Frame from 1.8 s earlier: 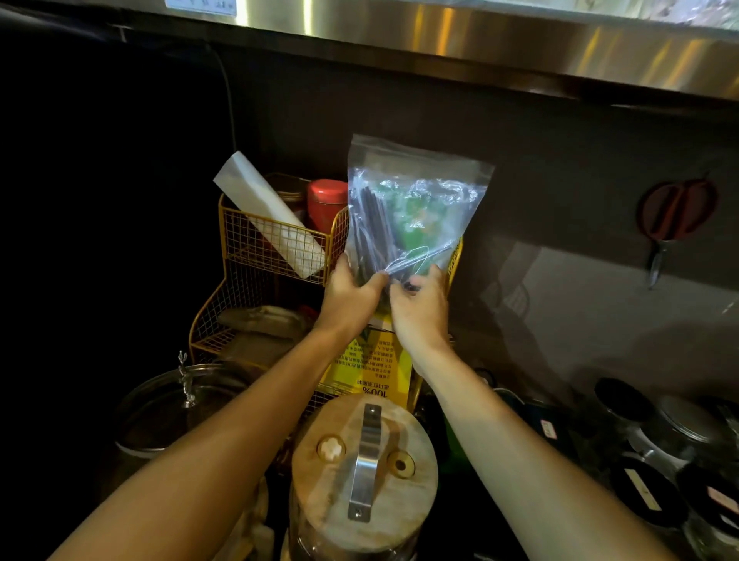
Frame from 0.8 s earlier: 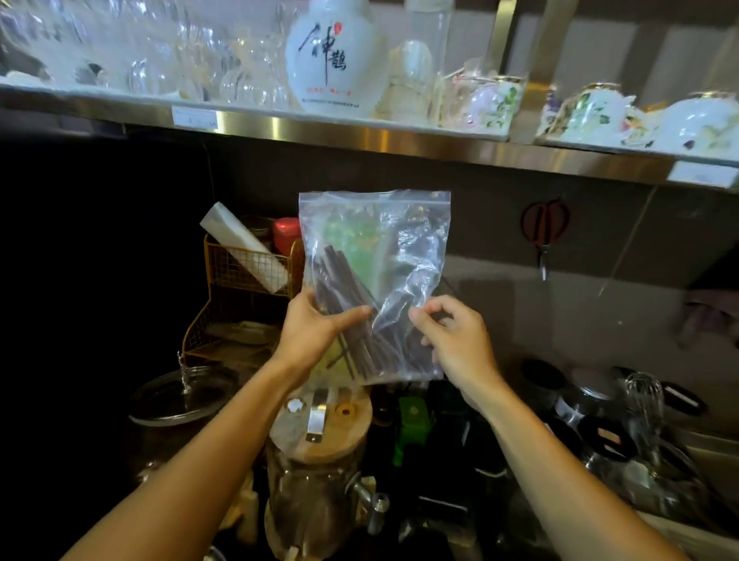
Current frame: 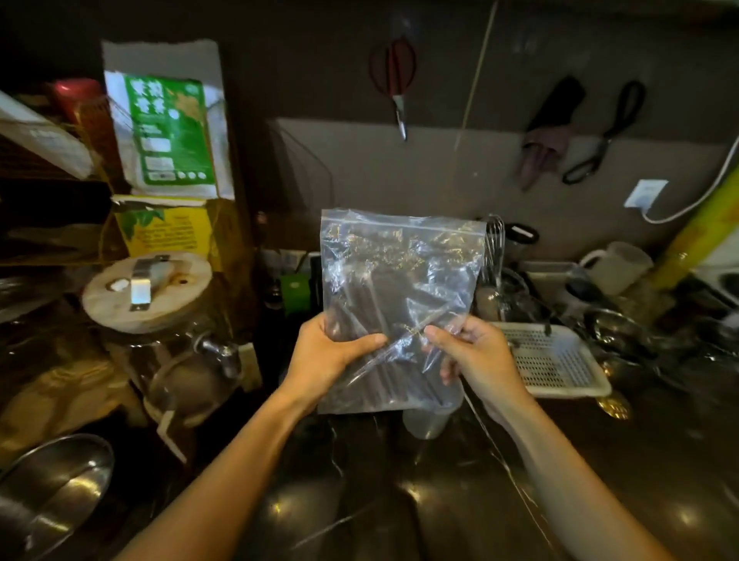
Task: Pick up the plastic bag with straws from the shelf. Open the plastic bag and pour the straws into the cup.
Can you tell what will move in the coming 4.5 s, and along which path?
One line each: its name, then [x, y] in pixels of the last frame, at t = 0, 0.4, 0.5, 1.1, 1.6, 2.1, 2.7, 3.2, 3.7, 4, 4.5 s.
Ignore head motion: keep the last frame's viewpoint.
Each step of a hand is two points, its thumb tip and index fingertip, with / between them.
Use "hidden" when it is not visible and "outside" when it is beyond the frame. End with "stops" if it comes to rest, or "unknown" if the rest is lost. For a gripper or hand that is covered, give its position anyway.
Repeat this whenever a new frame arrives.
clear plastic zip bag: [395, 310] [442, 369] [450, 385] [455, 433] [457, 422] [474, 420] [476, 430] [487, 433] [491, 441] [491, 443] [498, 439]
bunch of wrapped brown straws: [381, 335] [423, 394] [429, 408] [446, 450] [451, 438] hidden hidden hidden hidden hidden [493, 446]
left hand: [383, 347]/[374, 323] [426, 400]/[415, 380] [433, 411]/[421, 392] [427, 439]/[420, 427] [424, 413]/[421, 392] [456, 406]/[459, 418] [476, 419]/[481, 407] [485, 425]/[489, 425] [481, 428]/[492, 439] [482, 429]/[491, 437] [473, 423]/[477, 427]
right hand: [431, 336]/[441, 349] [474, 398]/[484, 410] [478, 411]/[488, 422] [496, 430]/[515, 415] [512, 394]/[512, 422] [490, 388]/[488, 419] [477, 403]/[478, 426] [483, 405]/[490, 432] [489, 417]/[494, 439] [491, 423]/[496, 441] [515, 434]/[529, 450]

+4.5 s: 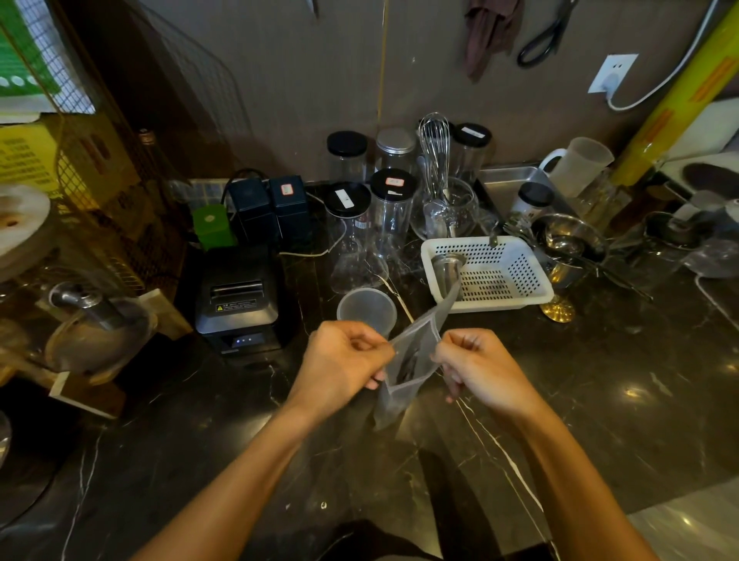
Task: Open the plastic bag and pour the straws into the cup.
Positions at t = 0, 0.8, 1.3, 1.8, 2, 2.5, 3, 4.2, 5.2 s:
clear plastic zip bag: [411, 362] [420, 364] [421, 347] [414, 348] [415, 345] [415, 361] [415, 358] [426, 263] [403, 239]
bunch of wrapped brown straws: [405, 370] [411, 370] [415, 360] [410, 357] [410, 361] [414, 371] [414, 365] [444, 287] [425, 260]
left hand: [386, 349]/[390, 353] [397, 328]/[394, 342] [399, 316]/[392, 322] [359, 308]/[360, 311] [393, 331]/[389, 311] [379, 337]/[389, 326] [395, 318]/[408, 307] [349, 244]/[359, 238] [333, 281]/[340, 272]
right hand: [430, 355]/[440, 371] [446, 327]/[453, 346] [449, 315]/[470, 343] [475, 314]/[480, 339] [458, 321]/[472, 348] [447, 331]/[464, 359] [463, 371]/[467, 368] [507, 265]/[493, 264] [483, 189]/[470, 197]

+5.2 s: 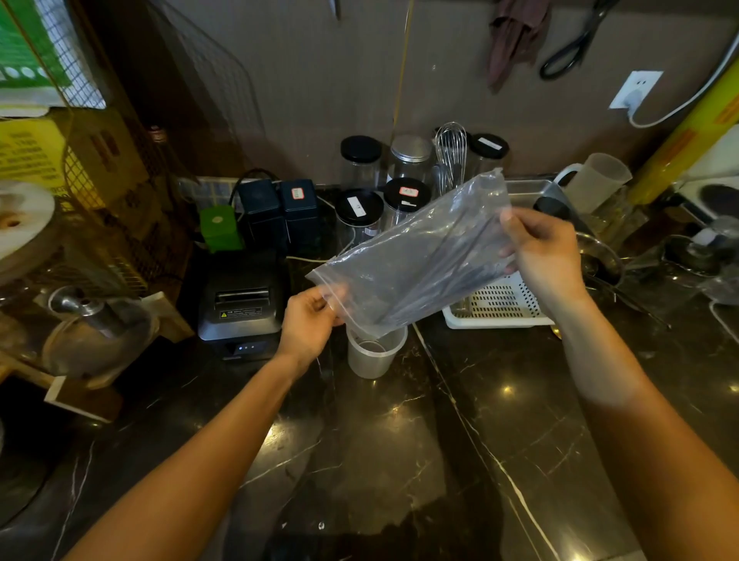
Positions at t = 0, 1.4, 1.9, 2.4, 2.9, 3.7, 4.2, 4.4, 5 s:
clear plastic zip bag: [418, 257] [392, 247] [392, 228] [386, 226] [385, 239] [389, 225] [395, 227] [400, 221] [395, 210]
bunch of wrapped brown straws: [439, 278] [424, 277] [388, 304] [377, 310] [374, 322] stops
left hand: [342, 295]/[350, 285] [336, 304]/[343, 303] [334, 296]/[341, 292] [328, 293]/[333, 286] [336, 303]/[342, 298] [330, 291]/[335, 287] [348, 290]/[345, 280] [349, 285]/[345, 276] [373, 283]/[378, 265]
right hand: [506, 210]/[492, 219] [461, 195]/[450, 188] [468, 183]/[456, 185] [469, 178]/[457, 181] [455, 195]/[444, 203] [473, 171]/[456, 181] [466, 181]/[456, 195] [478, 174]/[465, 182] [467, 167]/[458, 186]

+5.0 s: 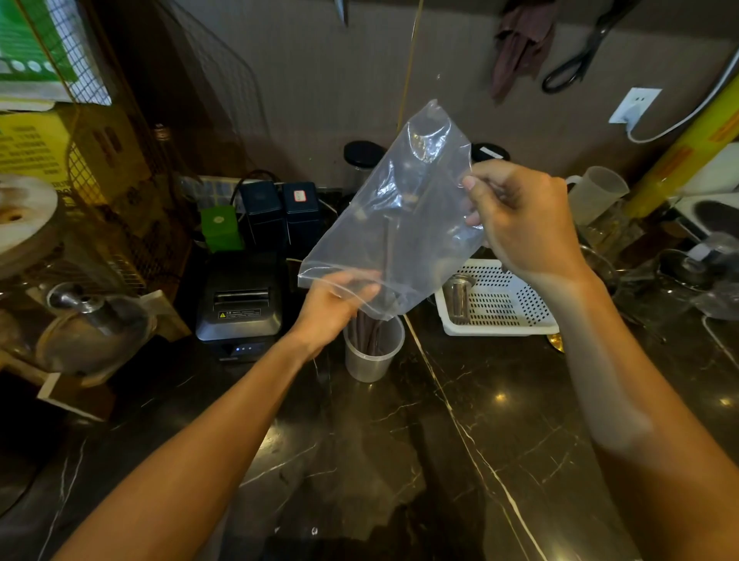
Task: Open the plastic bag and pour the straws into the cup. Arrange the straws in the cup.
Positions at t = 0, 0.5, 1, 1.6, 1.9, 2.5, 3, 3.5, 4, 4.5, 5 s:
clear plastic zip bag: [401, 216] [418, 201] [417, 179] [514, 203] [567, 296] [543, 427] [534, 436] stops
bunch of wrapped brown straws: [372, 326] [372, 326] [372, 326] [372, 326] [372, 326] [372, 326] [372, 326] [372, 326] [377, 318] [372, 327] [347, 349]
translucent plastic cup: [373, 349] [373, 349] [373, 349] [373, 349] [373, 349] [373, 349] [373, 349] [373, 349] [371, 352] [366, 360] [350, 387]
left hand: [374, 288]/[379, 270] [353, 295]/[362, 291] [326, 267]/[339, 278] [388, 250]/[373, 230] [452, 295]/[447, 279] [467, 385]/[468, 378] [469, 400]/[470, 399] [459, 355]/[459, 345] [352, 325]/[335, 312] [345, 348]/[345, 343] [326, 372]/[319, 355]
right hand: [472, 177]/[462, 195] [499, 151]/[483, 152] [515, 119]/[495, 125] [639, 171]/[615, 177] [666, 293]/[647, 300] [616, 440]/[611, 446] [604, 438]/[603, 439] [495, 351]/[496, 346] [394, 333]/[395, 328] [394, 344]/[383, 336] [365, 361]/[358, 355]

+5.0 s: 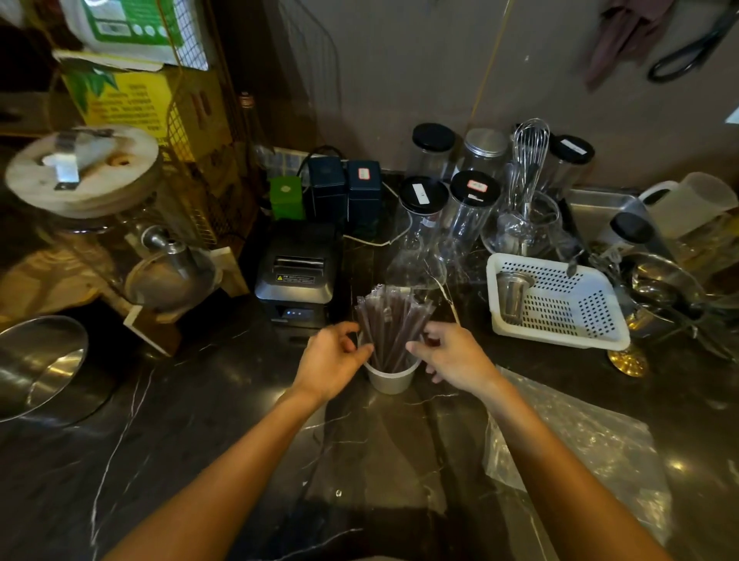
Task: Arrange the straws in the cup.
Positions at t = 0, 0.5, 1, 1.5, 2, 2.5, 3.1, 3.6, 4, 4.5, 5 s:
single wrapped brown straw: hidden hidden hidden hidden hidden [453, 265] [426, 288] [407, 312] hidden hidden hidden
left hand: [370, 346]/[365, 329] [400, 322]/[392, 315] [391, 319]/[389, 323] [393, 323]/[392, 310] [388, 321]/[387, 304] [387, 309]/[392, 270] [410, 275]/[414, 274] [407, 311]/[409, 312] [397, 313]/[386, 315] [396, 322]/[394, 311] [401, 347]/[392, 308]
right hand: [409, 342]/[403, 335] [418, 321]/[429, 307] [405, 317]/[399, 301] [412, 315]/[412, 306] [412, 312]/[412, 313] [496, 229]/[497, 227] [443, 296]/[437, 300] [404, 332]/[406, 340] [420, 329]/[426, 342] [414, 312]/[422, 320] [421, 321]/[428, 312]

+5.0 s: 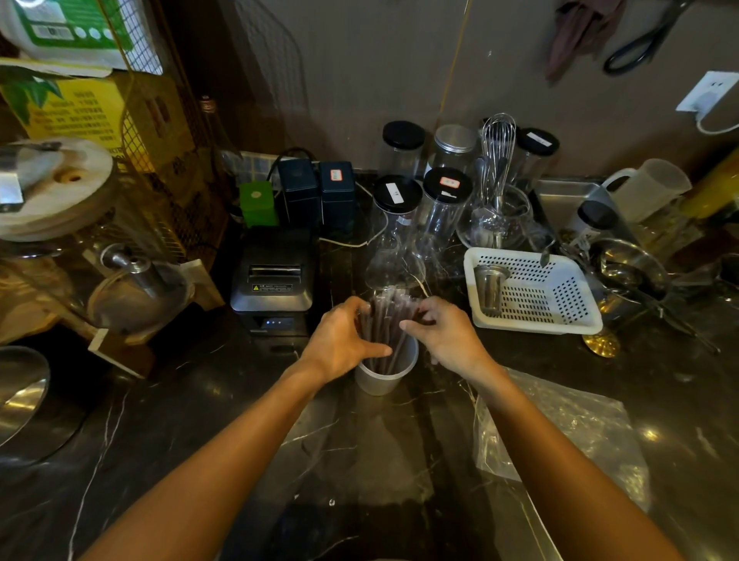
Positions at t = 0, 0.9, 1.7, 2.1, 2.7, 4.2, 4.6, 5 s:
bunch of wrapped brown straws: [387, 331] [388, 330] [388, 330] [388, 330] [388, 331] [413, 257] stops
translucent plastic cup: [385, 363] [385, 363] [385, 363] [385, 363] [385, 365] [409, 292] stops
left hand: [385, 350]/[373, 310] [375, 336]/[377, 317] [380, 329]/[371, 313] [383, 323]/[385, 268] [367, 341]/[363, 326] [386, 269]/[385, 272] [386, 268]/[381, 271] [446, 319]/[442, 321]
right hand: [403, 321]/[409, 312] [401, 326]/[398, 319] [400, 324]/[397, 316] [403, 311]/[394, 276] [411, 335]/[413, 338] [439, 270]/[438, 278] [441, 271]/[441, 283] [493, 335]/[491, 340]

